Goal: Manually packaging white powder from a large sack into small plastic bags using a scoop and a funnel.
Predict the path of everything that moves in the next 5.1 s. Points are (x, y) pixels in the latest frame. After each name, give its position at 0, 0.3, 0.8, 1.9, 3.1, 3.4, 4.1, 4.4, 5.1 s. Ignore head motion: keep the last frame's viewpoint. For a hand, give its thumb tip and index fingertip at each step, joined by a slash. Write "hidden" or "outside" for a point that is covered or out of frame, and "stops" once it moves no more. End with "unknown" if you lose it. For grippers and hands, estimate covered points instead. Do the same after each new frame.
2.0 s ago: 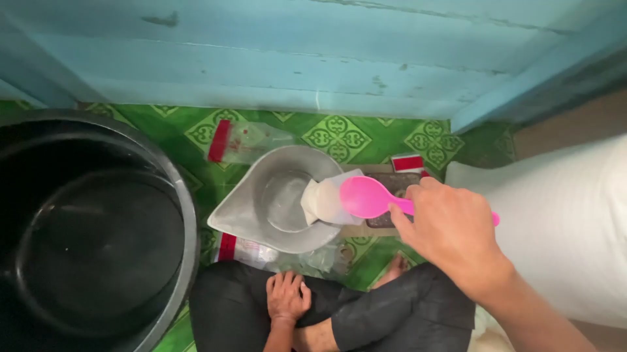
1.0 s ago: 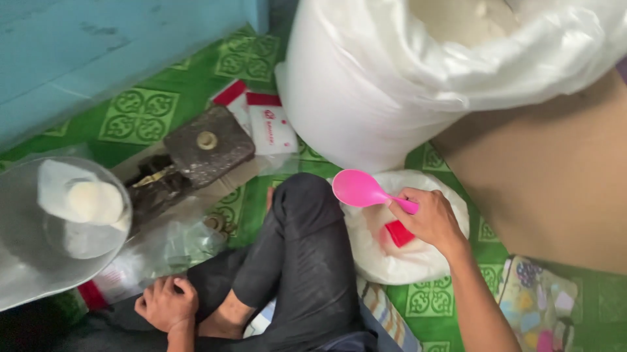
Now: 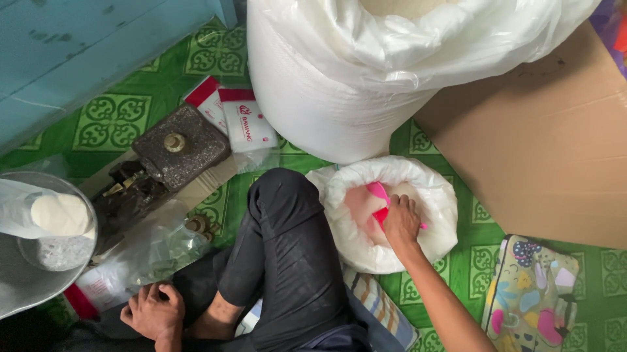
pink plastic scoop: (384, 197) (377, 201) (365, 214) (382, 209) (237, 177) (77, 184) outside outside outside
left hand: (160, 287)/(161, 286) (160, 287)/(160, 287) (159, 287)/(161, 286) (156, 289)/(156, 287) (151, 295)/(151, 295) (149, 295)/(150, 293) stops
right hand: (393, 211)/(394, 204) (380, 218)/(385, 207) (362, 232)/(377, 231) (397, 226)/(402, 225) (280, 165)/(289, 162) (123, 156)/(140, 155) (5, 164)/(27, 148) outside/(11, 160) outside

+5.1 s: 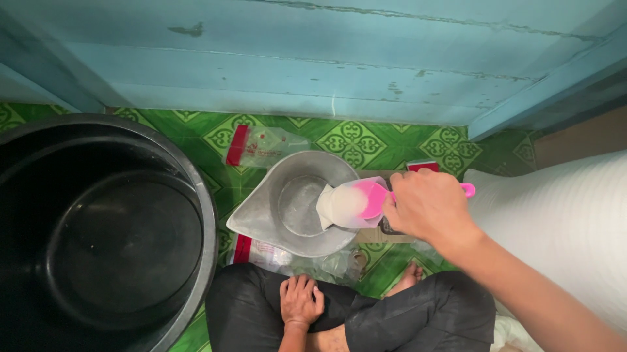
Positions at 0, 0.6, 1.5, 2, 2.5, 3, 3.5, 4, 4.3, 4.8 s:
pink plastic scoop: (374, 198) (412, 205) outside outside outside outside stops
small clear plastic bag of white powder: (343, 203) (343, 203) (343, 203) (343, 203) (343, 203) (343, 203) (343, 203) (352, 211) (338, 210) (359, 208)
left hand: (316, 289)/(314, 283) (315, 289)/(313, 282) (311, 296)/(309, 294) (310, 298)/(308, 295) (311, 300)/(307, 297) (311, 306)/(315, 308) (341, 271)/(340, 263) (345, 224)/(339, 204) (321, 219)/(320, 200) (340, 217)/(339, 199)
right hand: (392, 193)/(408, 191) (426, 204)/(445, 205) outside outside outside (497, 329)/(501, 337) (398, 228)/(410, 216) (374, 215)/(376, 205) (362, 211)/(362, 202) (384, 209)/(386, 202)

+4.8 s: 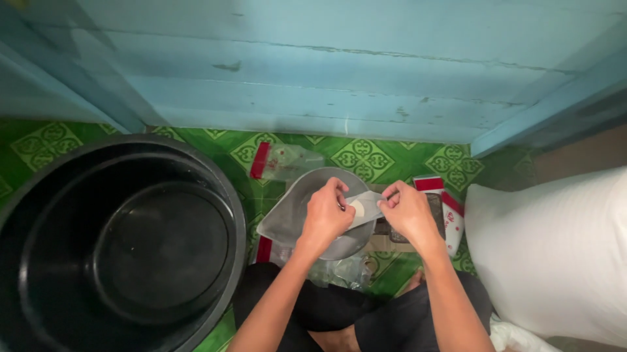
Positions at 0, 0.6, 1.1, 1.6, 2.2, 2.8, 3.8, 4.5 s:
small clear plastic bag of white powder: (363, 207) (371, 205) (365, 206) (334, 198) stops
left hand: (345, 209)/(346, 195) (370, 210)/(365, 191) (363, 202)/(361, 188) (296, 303)/(296, 292) (329, 347)/(326, 344) outside outside outside
right hand: (384, 206)/(386, 201) (380, 209)/(386, 193) (387, 231)/(375, 213) (415, 253)/(404, 246) (516, 344)/(507, 335) outside outside outside

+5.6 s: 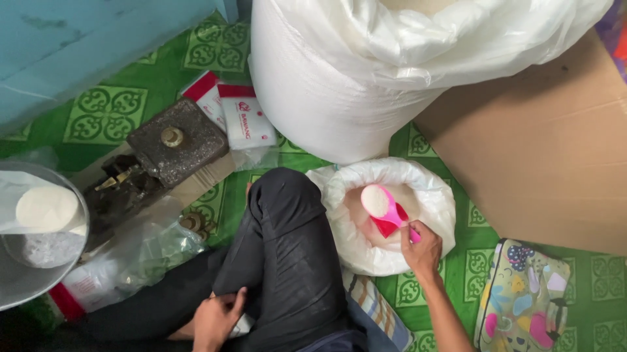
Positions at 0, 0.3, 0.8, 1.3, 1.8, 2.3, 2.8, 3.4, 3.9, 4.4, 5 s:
pink plastic scoop: (386, 209) (395, 201) (258, 179) (9, 176) outside outside outside outside outside outside outside
left hand: (242, 294)/(237, 306) (182, 284)/(174, 293) (166, 288)/(160, 288) (167, 280)/(160, 277) (168, 280)/(164, 277) (168, 278)/(162, 275) stops
right hand: (405, 228)/(408, 228) (422, 219)/(425, 219) (295, 181)/(306, 180) (48, 149)/(74, 149) (24, 145)/(44, 135) outside/(19, 131) outside/(4, 128) outside outside outside outside

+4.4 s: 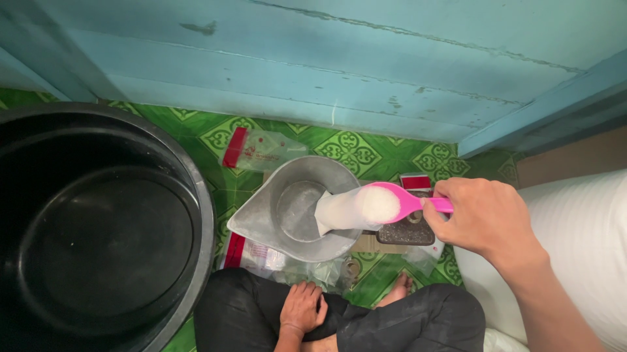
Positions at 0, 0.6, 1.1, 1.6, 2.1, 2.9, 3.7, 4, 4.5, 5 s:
pink plastic scoop: (397, 203) (394, 203) (377, 206) (365, 209) (415, 217) outside outside outside outside outside
right hand: (433, 203)/(446, 194) (427, 203)/(441, 193) (399, 203)/(420, 201) (384, 208)/(406, 208) (444, 226)/(462, 236) outside outside outside outside outside

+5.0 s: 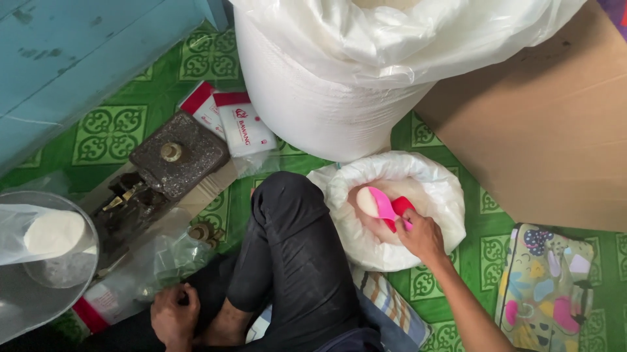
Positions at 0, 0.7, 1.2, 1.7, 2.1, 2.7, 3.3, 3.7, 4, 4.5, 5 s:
pink plastic scoop: (382, 206) (389, 203) (391, 177) (250, 178) (111, 190) (9, 207) outside outside outside outside outside
left hand: (186, 287)/(184, 292) (184, 288)/(183, 295) (187, 288)/(184, 293) (181, 294)/(177, 294) (180, 295)/(174, 290) (183, 289)/(178, 284) (182, 288)/(178, 284) (181, 288)/(179, 285) (181, 287)/(178, 284) (179, 288)/(176, 283) (176, 288)/(172, 284)
right hand: (400, 222)/(406, 225) (411, 220)/(413, 219) (424, 189)/(423, 188) (289, 173)/(294, 169) (146, 172)/(150, 164) (19, 179)/(26, 166) outside outside outside outside outside

